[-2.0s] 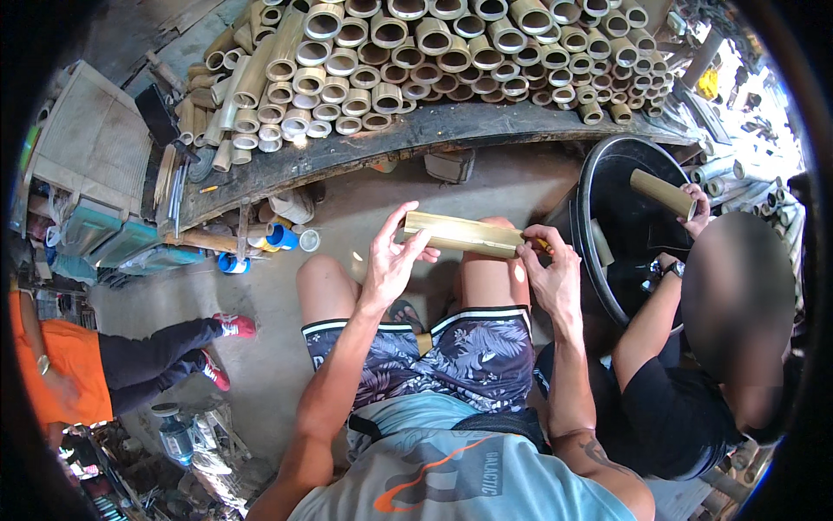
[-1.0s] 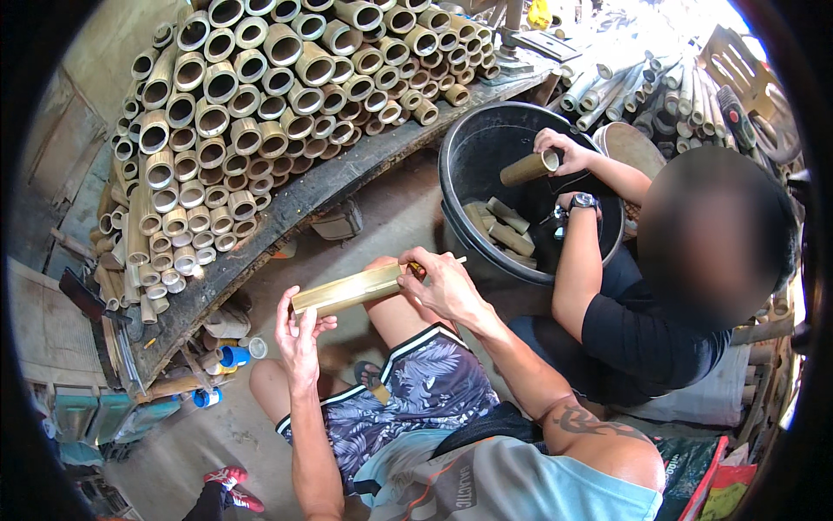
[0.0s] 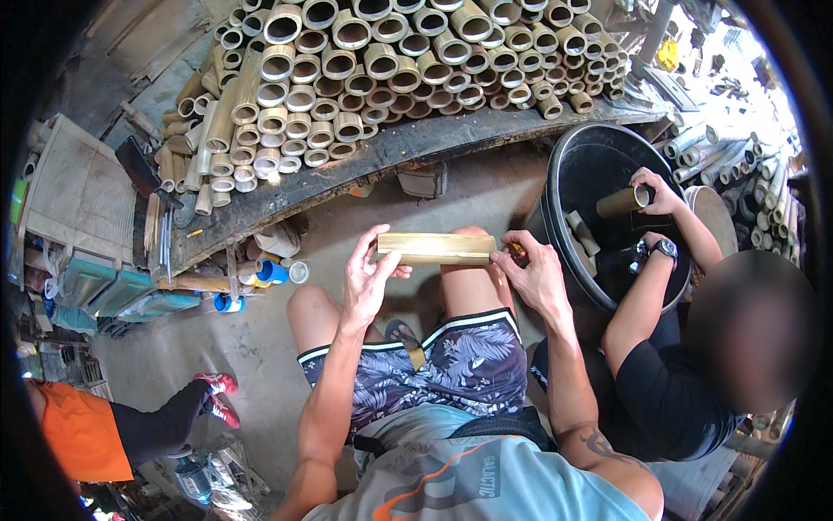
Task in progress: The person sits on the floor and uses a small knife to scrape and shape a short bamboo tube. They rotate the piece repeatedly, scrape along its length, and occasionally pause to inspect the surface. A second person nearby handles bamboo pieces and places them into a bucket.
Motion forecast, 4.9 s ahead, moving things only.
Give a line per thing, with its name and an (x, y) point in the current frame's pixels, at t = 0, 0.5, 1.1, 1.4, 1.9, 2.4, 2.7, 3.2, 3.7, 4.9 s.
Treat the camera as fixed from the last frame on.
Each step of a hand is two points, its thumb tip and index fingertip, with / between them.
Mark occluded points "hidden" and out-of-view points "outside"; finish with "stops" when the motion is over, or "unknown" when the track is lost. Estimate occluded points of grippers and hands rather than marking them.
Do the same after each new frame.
thin bamboo strip: (439, 254) (438, 254) (440, 254) (443, 255) (448, 252) (552, 137) (510, 83) (440, 191) (439, 201) (541, 41)
yellow pencil: (517, 247) (519, 247) (521, 249) (524, 245) (512, 228) (570, 173) hidden hidden hidden (569, 123)
left hand: (395, 254)/(387, 228) (394, 255)/(387, 230) (394, 255)/(387, 231) (395, 255)/(388, 231) (389, 254)/(383, 232) (389, 255)/(383, 230) (388, 255)/(382, 229) (380, 249)/(373, 223) (379, 252)/(370, 222) (389, 259)/(381, 230)
right hand: (494, 255)/(505, 241) (495, 253)/(506, 237) (505, 254)/(507, 240) (509, 253)/(509, 237) (504, 229)/(503, 218) (550, 160)/(545, 154) (519, 119)/(520, 120) (496, 237)/(497, 225) (492, 243)/(489, 240) (559, 127)/(555, 118)

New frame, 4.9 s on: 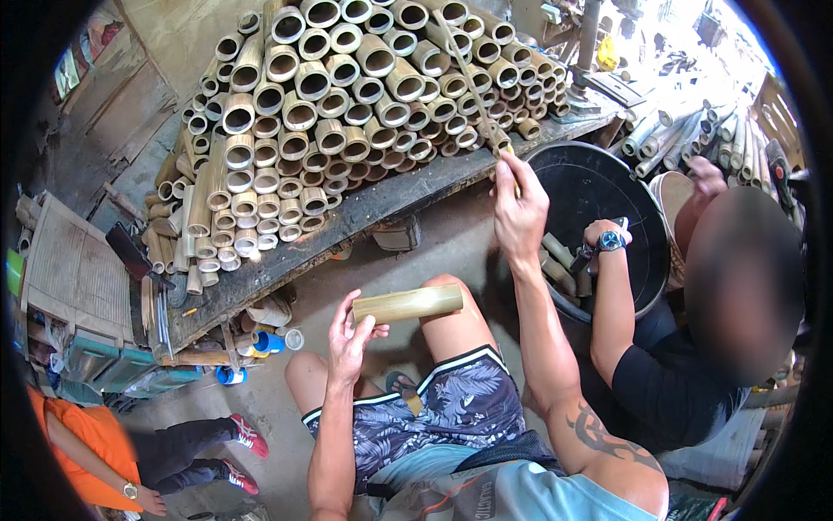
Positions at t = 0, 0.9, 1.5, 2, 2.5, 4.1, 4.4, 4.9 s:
thin bamboo strip: (470, 86) (459, 116) (409, 304) (409, 301) (413, 303) (553, 57) stops
yellow pencil: (510, 159) (495, 190) (476, 288) (474, 278) (477, 278) hidden hidden hidden
right hand: (501, 166)/(496, 157) (482, 189)/(478, 183) (473, 302)/(472, 297) (474, 296)/(472, 289) (478, 294)/(475, 288) (595, 58)/(588, 60) stops

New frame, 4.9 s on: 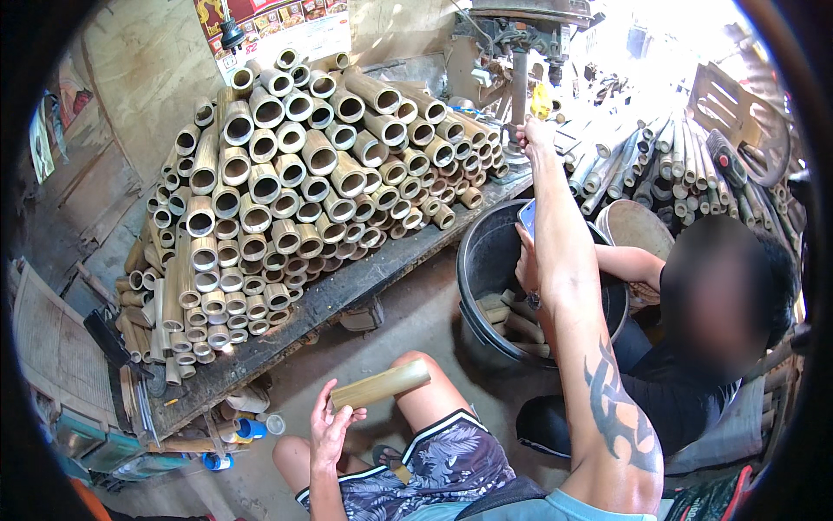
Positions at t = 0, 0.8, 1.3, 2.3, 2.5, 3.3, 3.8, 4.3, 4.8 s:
thin bamboo strip: (489, 124) (513, 76) (377, 386) (376, 380) (377, 380) (378, 379) (380, 381) (408, 373) (422, 368)
yellow pencil: hidden hidden hidden (430, 348) (431, 350) (433, 345) (433, 346) (457, 313) (364, 373)
left hand: (349, 407)/(335, 380) (346, 400)/(331, 375) (337, 399)/(323, 373) (338, 394)/(323, 369) (337, 392)/(326, 370) (338, 392)/(327, 370) (339, 393)/(328, 370) stops
right hand: (527, 118)/(522, 119) (507, 137)/(496, 130) (436, 372)/(440, 374) (433, 364)/(430, 357) (435, 365)/(429, 358) (434, 365)/(429, 354) (438, 366)/(433, 357) (445, 330)/(441, 311) (357, 377)/(359, 373)

